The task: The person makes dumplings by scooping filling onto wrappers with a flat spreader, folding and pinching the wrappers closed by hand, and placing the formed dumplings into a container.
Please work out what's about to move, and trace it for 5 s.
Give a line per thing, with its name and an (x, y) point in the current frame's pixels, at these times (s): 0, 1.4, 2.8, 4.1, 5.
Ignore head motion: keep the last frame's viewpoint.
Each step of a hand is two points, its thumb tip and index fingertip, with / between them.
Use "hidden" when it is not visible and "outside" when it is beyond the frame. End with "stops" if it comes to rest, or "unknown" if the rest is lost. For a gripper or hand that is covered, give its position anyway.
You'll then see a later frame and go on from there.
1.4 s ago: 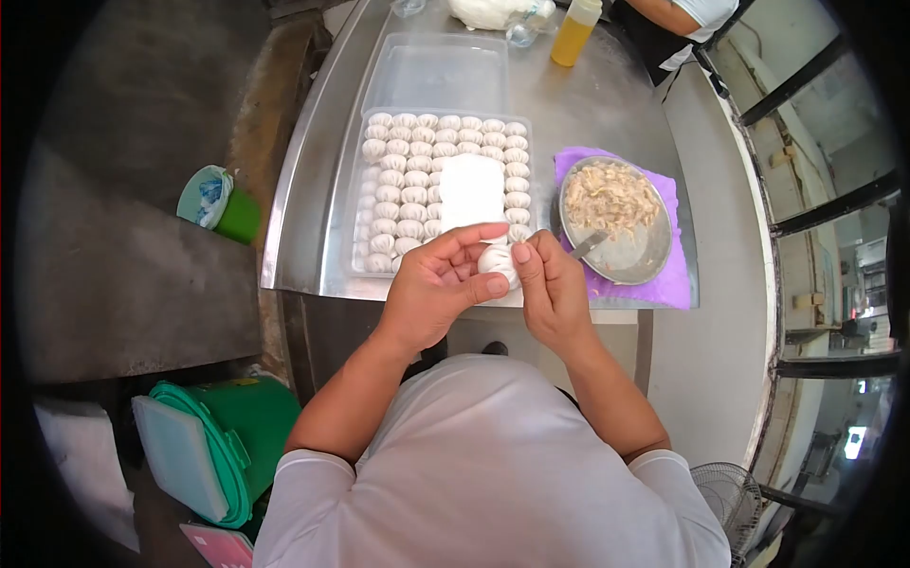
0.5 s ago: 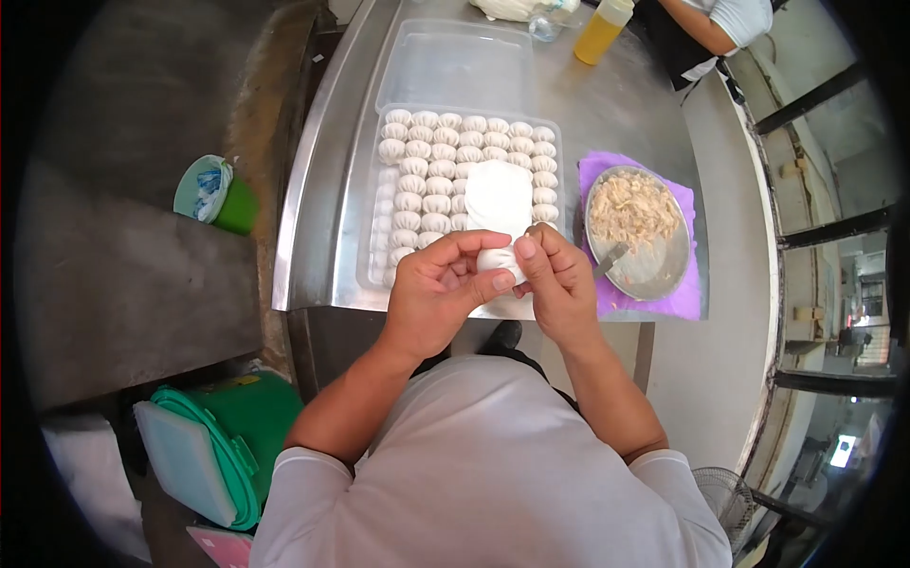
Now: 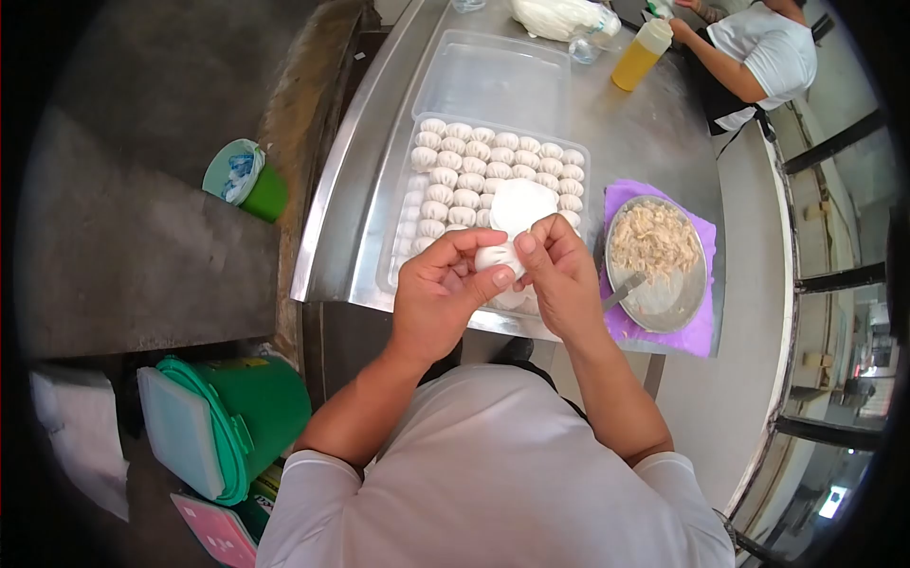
white pleated dumpling: (498, 260) (423, 160) (418, 175) stops
white dumpling wrapper / dumpling: hidden hidden (510, 207) (668, 319) (690, 355)
flat metal spreader: (623, 290) (623, 290) hidden hidden (654, 283)
left hand: (508, 275)/(506, 237) (415, 181)/(425, 157) (413, 255)/(411, 230) (668, 335)/(675, 311) (630, 293)/(641, 281)
right hand: (526, 228)/(526, 253) (538, 241)/(536, 248) (521, 214)/(522, 211) (688, 302)/(663, 300) (711, 357)/(699, 342)

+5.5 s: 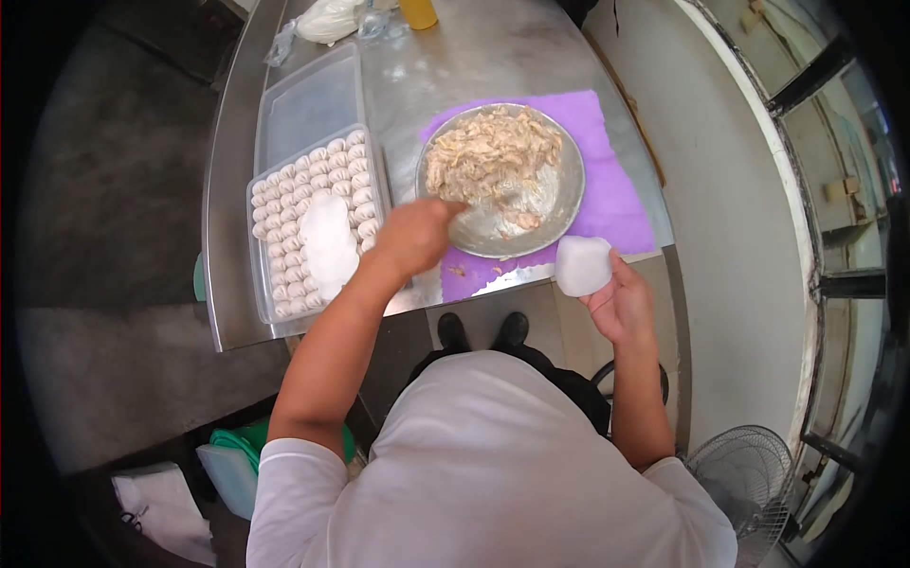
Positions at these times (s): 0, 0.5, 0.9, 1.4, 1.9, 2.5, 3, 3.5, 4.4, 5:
white dumpling wrapper / dumpling: (583, 266) (572, 257) (577, 253) (588, 237) (564, 234) (566, 240) (494, 238) (403, 308) (238, 436) (236, 450)
flat metal spreader: (476, 207) (506, 245) (532, 240) (538, 261) (525, 232) (475, 217) (454, 223) stops
left hand: (436, 225)/(461, 205) (464, 269)/(484, 250) (480, 272)/(508, 246) (475, 301)/(515, 274) (458, 280)/(494, 249) (429, 250)/(447, 231) (463, 225)/(481, 226) (409, 354)/(413, 283) (253, 453)/(234, 422) (256, 464)/(232, 440)
right hand: (617, 250)/(589, 242) (603, 239)/(579, 229) (607, 234)/(582, 227) (625, 226)/(595, 211) (603, 209)/(568, 201) (594, 217)/(568, 214) (505, 268)/(497, 225) (430, 328)/(434, 255) (255, 441)/(244, 427) (246, 456)/(233, 446)

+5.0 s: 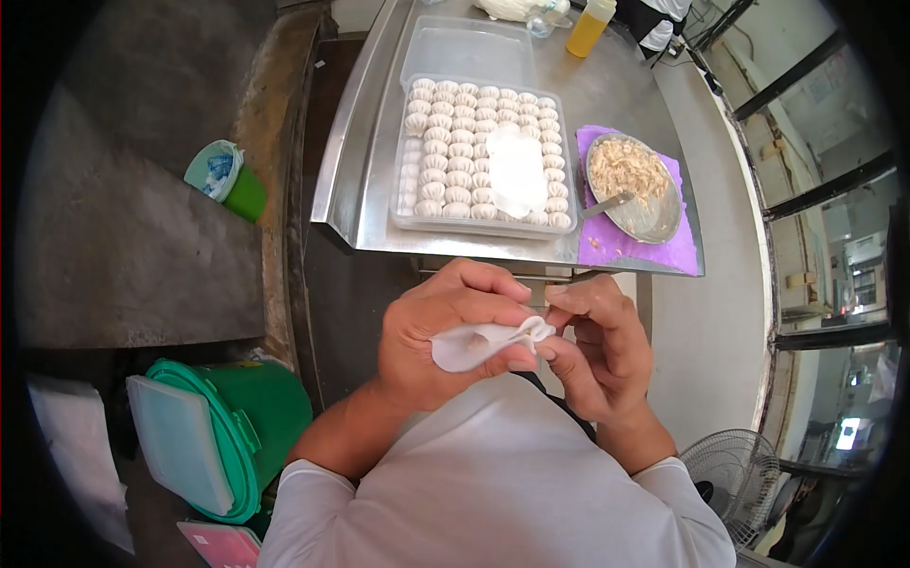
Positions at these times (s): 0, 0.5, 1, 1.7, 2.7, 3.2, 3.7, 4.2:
white dumpling wrapper / dumpling: (488, 342) (490, 338) (519, 333) (569, 306) (682, 232) (639, 210) (530, 163) (476, 155)
left hand: (526, 365)/(523, 314) (534, 361)/(528, 315) (548, 365)/(538, 314) (577, 330)/(570, 291) (677, 231)/(677, 212) (631, 201)/(630, 182) (519, 155)/(526, 141) (482, 157)/(475, 134)
right hand: (541, 342)/(542, 318) (547, 340)/(544, 321) (550, 339)/(556, 320) (584, 316)/(588, 301) (684, 231)/(685, 222) (640, 212)/(641, 197) (552, 160)/(550, 166) (495, 146)/(502, 170)

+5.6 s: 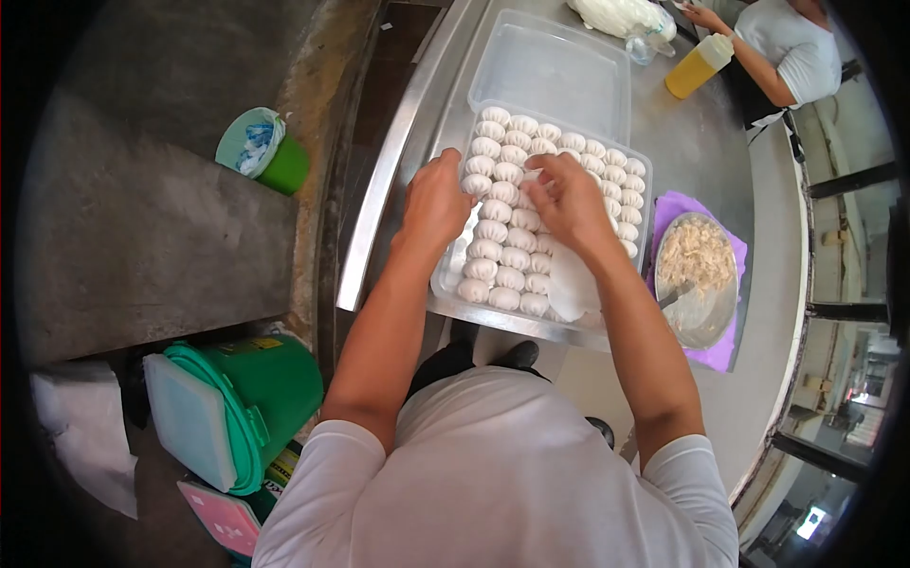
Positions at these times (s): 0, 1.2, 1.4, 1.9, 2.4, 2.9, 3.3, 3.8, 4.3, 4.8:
white dumpling wrapper / dumpling: hidden (608, 240) (612, 252) (632, 247) (704, 272) (712, 357) (709, 375) (707, 377) (718, 359) (725, 362)
flat metal spreader: (673, 295) (673, 295) (673, 295) (673, 295) (673, 295) (692, 301) (715, 280) (695, 301) (684, 330) (712, 347)
left hand: (470, 206)/(456, 160) (583, 263)/(581, 246) (593, 273)/(599, 261) (594, 264)/(602, 252) (703, 278)/(697, 248) (677, 326)/(692, 307) (703, 305)/(713, 288) (696, 315)/(705, 304) (683, 347)/(692, 336) (707, 372)/(728, 359)
right hand: (530, 186)/(530, 176) (622, 240)/(631, 228) (602, 267)/(617, 253) (664, 236)/(658, 227) (730, 262)/(724, 253) (731, 350)/(717, 335) (725, 373)/(717, 359) (724, 375)/(714, 362) (734, 357)/(724, 345) (743, 363)/(731, 349)

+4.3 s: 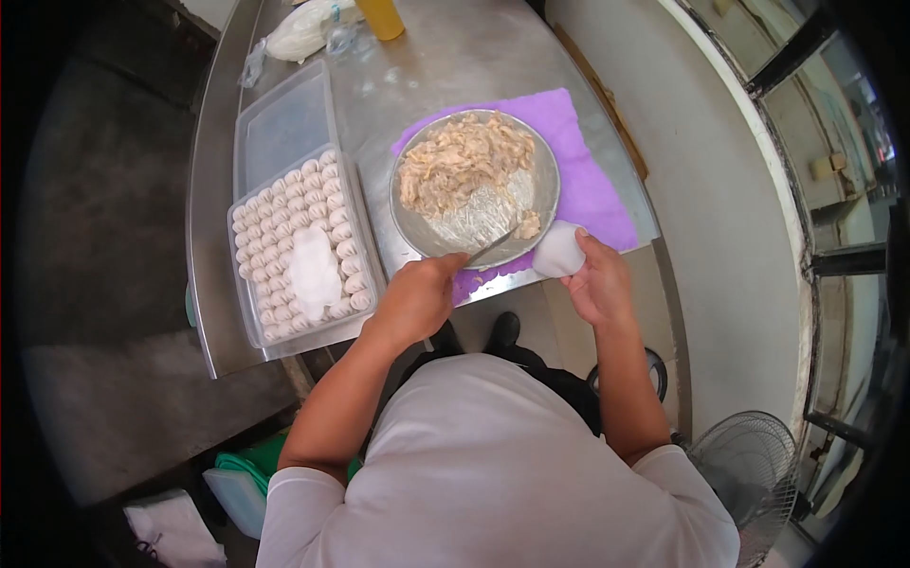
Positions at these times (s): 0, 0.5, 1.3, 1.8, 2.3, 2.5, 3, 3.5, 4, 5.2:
white dumpling wrapper / dumpling: (559, 250) (565, 249) (544, 245) (428, 266) (347, 321) (313, 359) (252, 433) (230, 457) (233, 459) (242, 485)
flat metal spreader: (491, 246) (513, 246) (452, 231) (438, 228) stops
left hand: (443, 279)/(462, 256) (445, 298)/(474, 263) (395, 282)/(416, 251) (405, 263)/(423, 256) (320, 317)/(342, 310) (289, 356)/(308, 345) (263, 457)/(257, 424) (251, 476)/(225, 445) (251, 465)/(220, 445) (268, 506)/(239, 477)
right hand: (583, 231)/(563, 226) (599, 231)/(570, 225) (573, 224)/(543, 219) (450, 298)/(433, 254) (358, 334)/(351, 296) (322, 368)/(315, 338) (269, 451)/(249, 429) (246, 471)/(227, 447) (245, 461)/(232, 452) (246, 483)/(232, 476)

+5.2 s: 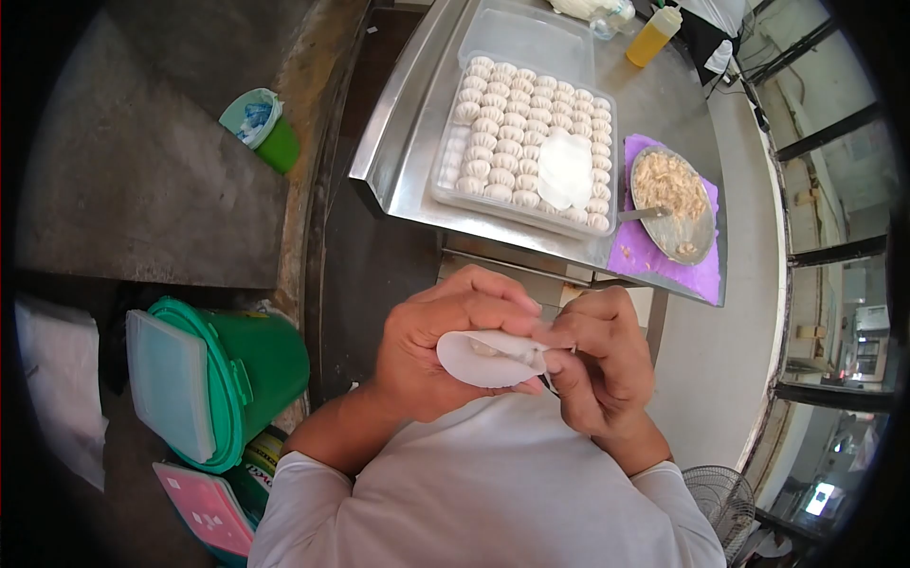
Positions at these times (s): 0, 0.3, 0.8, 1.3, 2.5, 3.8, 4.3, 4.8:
white dumpling wrapper / dumpling: (491, 358) (503, 345) (515, 338) (524, 331) (588, 215) (440, 112) (445, 96) (469, 117)
left hand: (539, 404)/(533, 335) (531, 382)/(531, 319) (541, 388)/(534, 326) (528, 358)/(519, 302) (586, 211)/(584, 188) (437, 117)/(436, 96) (453, 102)/(441, 80) (465, 125)/(475, 106)
right hand: (546, 350)/(545, 327) (540, 354)/(545, 335) (543, 349)/(551, 331) (544, 343)/(552, 329) (618, 215)/(609, 217) (481, 108)/(493, 61) (473, 115)/(480, 64) (485, 118)/(498, 71)

